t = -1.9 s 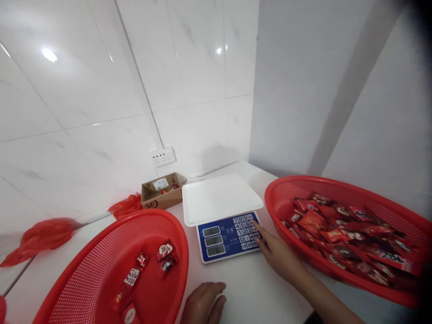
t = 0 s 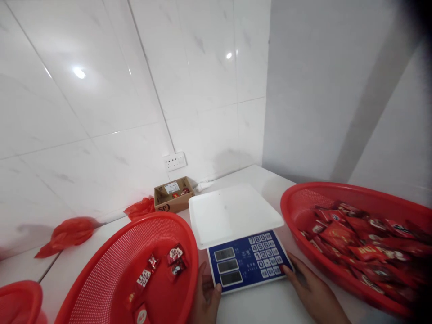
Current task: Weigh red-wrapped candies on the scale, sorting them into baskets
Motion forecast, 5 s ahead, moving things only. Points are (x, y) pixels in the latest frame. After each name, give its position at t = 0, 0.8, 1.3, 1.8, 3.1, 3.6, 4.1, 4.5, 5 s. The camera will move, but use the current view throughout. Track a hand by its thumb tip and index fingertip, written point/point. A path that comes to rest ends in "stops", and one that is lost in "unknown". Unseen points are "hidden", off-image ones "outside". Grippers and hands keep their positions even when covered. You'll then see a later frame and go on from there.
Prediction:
long dark red candy with white label: hidden hidden hidden hidden hidden hidden (356, 264) (347, 242) (258, 220)
dark red candy packet: hidden hidden hidden hidden hidden hidden hidden (331, 206) (274, 187)
left hand: (216, 279)/(205, 264) (203, 268)/(187, 255) (208, 276)/(202, 265) (208, 273)/(201, 263) (207, 277)/(201, 265) (193, 273)/(184, 262) (216, 285)/(216, 281) (225, 286)/(225, 285) (260, 238)/(234, 210)
right hand: (283, 266)/(281, 254) (275, 267)/(272, 246) (283, 272)/(273, 257) (287, 273)/(268, 255) (320, 244)/(305, 230) unknown

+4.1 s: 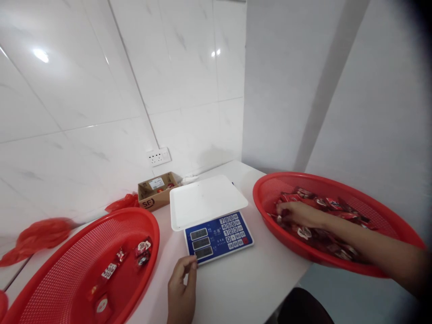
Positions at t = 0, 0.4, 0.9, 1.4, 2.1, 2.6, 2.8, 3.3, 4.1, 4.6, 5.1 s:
long dark red candy with white label: (304, 233) (300, 217) (232, 205) (206, 215) (190, 214) (195, 254) (204, 279) (222, 289) (228, 282) (230, 288) (218, 203)
dark red candy packet: hidden (286, 188) (239, 169) (204, 187) (214, 202) (216, 199) stops
small dark red candy: hidden hidden hidden hidden hidden hidden (203, 250) (217, 249) (206, 203) stops
left hand: (197, 262)/(198, 260) (204, 261)/(205, 262) (231, 217)/(214, 198) (201, 201)/(202, 199) (184, 203)/(181, 200) (193, 233)/(191, 228) (204, 246)/(196, 238) (224, 256)/(205, 235) (220, 276)/(215, 271) (233, 284)/(230, 280) (217, 274)/(212, 260)
right hand: (283, 208)/(283, 212) (286, 195)/(279, 197) (226, 181)/(221, 179) (200, 197)/(194, 197) (213, 199)/(207, 187) (209, 193)/(204, 178) (205, 207)/(201, 205) (218, 244)/(219, 244) (229, 268)/(226, 271) (242, 283)/(237, 281) (225, 201)/(224, 204)

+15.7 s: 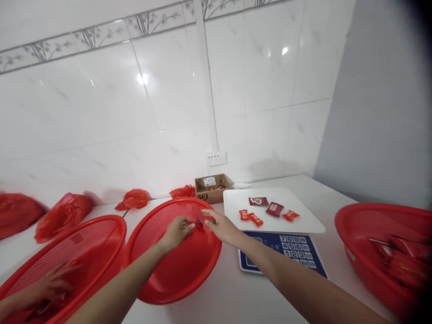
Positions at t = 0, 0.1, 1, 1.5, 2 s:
small orange-red candy: (244, 214) (244, 214) (219, 206) (203, 214) (186, 224)
small orange-red candy: (256, 219) (256, 219) (228, 207) (204, 249) hidden
small dark red candy: (198, 224) (199, 234) (199, 234) hidden hidden
left hand: (196, 222)/(193, 224) (198, 226)/(197, 225) (225, 209)/(223, 206) (224, 213)/(228, 207) unknown
right hand: (208, 220)/(201, 211) (217, 216)/(209, 207) (229, 210)/(224, 207) (250, 209)/(245, 198) (272, 214)/(264, 204)

